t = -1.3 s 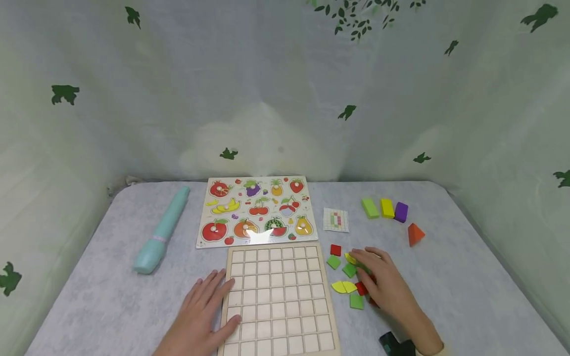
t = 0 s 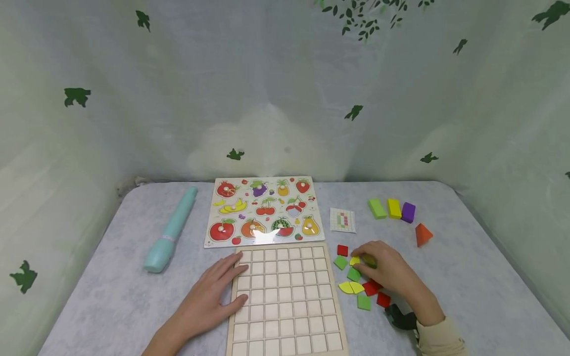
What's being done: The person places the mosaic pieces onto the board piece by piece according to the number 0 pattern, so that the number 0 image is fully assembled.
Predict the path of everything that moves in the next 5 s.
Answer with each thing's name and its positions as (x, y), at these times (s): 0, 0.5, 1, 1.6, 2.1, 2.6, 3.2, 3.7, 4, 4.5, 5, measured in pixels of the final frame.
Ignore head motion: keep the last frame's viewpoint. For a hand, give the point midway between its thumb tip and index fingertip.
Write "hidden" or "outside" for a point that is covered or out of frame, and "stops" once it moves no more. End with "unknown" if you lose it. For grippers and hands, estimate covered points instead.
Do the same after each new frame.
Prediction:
yellow quarter-circle mosaic piece: (354, 261) (339, 253) (310, 252) (279, 264) (271, 269) stops
red square mosaic piece: (343, 250) (343, 250) (343, 250) (343, 250) (343, 250) (343, 250) (343, 251) (342, 251) (343, 250) (334, 249) (305, 256)
right hand: (345, 263) (329, 255) (299, 254) (267, 267) (261, 270) (269, 269) (310, 255) (334, 251) (334, 251) (323, 251) (295, 259)

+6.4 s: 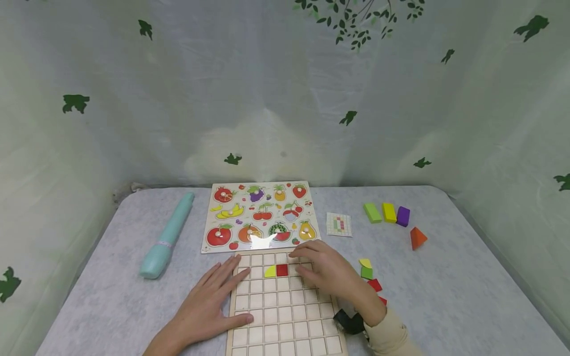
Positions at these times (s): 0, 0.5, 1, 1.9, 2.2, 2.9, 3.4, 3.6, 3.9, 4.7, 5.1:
yellow quarter-circle mosaic piece: (365, 263) hidden hidden (359, 258) (357, 257) (306, 264) (294, 270) stops
right hand: (285, 265) (319, 252) (348, 255) (344, 259) (344, 260) (297, 265) (286, 272) (287, 271) (293, 269) (343, 277) (355, 292)

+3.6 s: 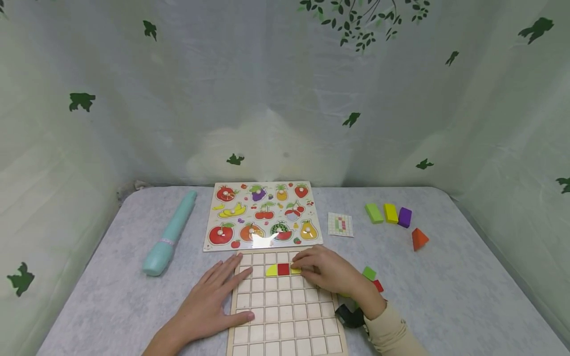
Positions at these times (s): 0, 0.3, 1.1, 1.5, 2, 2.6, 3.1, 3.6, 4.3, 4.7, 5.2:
red square mosaic piece: (367, 292) (367, 292) (367, 292) (368, 292) (354, 282) (313, 279) (298, 282) stops
red square mosaic piece: (378, 286) (378, 286) (378, 286) (378, 286) (378, 286) (378, 286) (378, 286) (378, 286) (378, 286) (378, 289) (393, 289)
right hand: (288, 271) (295, 268) (343, 278) (355, 292) (343, 285) (302, 280) (287, 284) (298, 284) (343, 287) (361, 292) (378, 293)

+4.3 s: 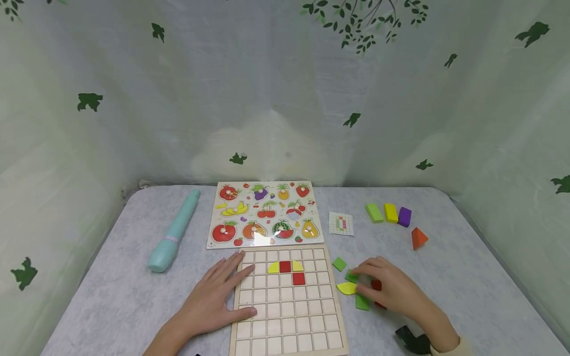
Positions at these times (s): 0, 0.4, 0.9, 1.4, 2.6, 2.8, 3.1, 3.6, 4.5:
red square mosaic piece: (377, 285) (377, 285) (393, 286) (375, 280) (300, 293) stops
right hand: (344, 284) (362, 289) (378, 290) (360, 282) (287, 297) (287, 297) (304, 292) (336, 293) (372, 304)

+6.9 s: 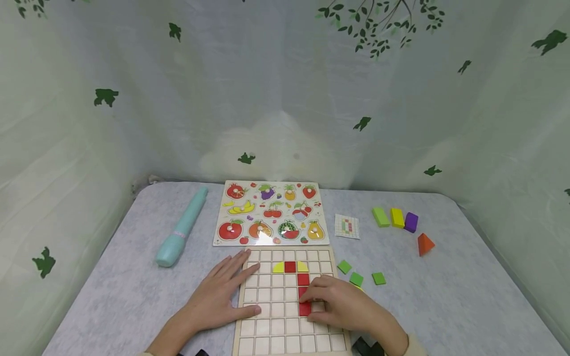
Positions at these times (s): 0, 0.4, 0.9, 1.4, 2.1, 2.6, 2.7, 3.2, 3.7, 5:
yellow quarter-circle mosaic piece: (348, 290) (348, 290) (348, 290) (348, 288) (347, 283) (349, 285) (349, 286) (330, 297) (309, 321) (307, 323)
right hand: (294, 312) (305, 303) (329, 290) (338, 291) (335, 284) (336, 288) (335, 289) (316, 300) (295, 323) (316, 290)

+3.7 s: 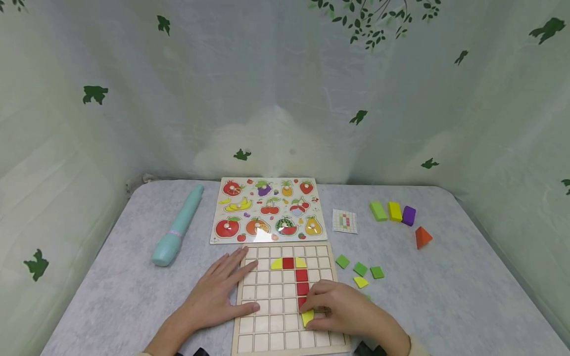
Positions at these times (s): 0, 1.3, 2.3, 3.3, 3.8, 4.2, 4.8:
green square mosaic piece: (343, 261) hidden (343, 261) (313, 286) (295, 312) (292, 321) (291, 322)
right hand: (294, 320) (315, 286) (332, 262) (302, 286) (284, 313) (279, 321) (283, 311)

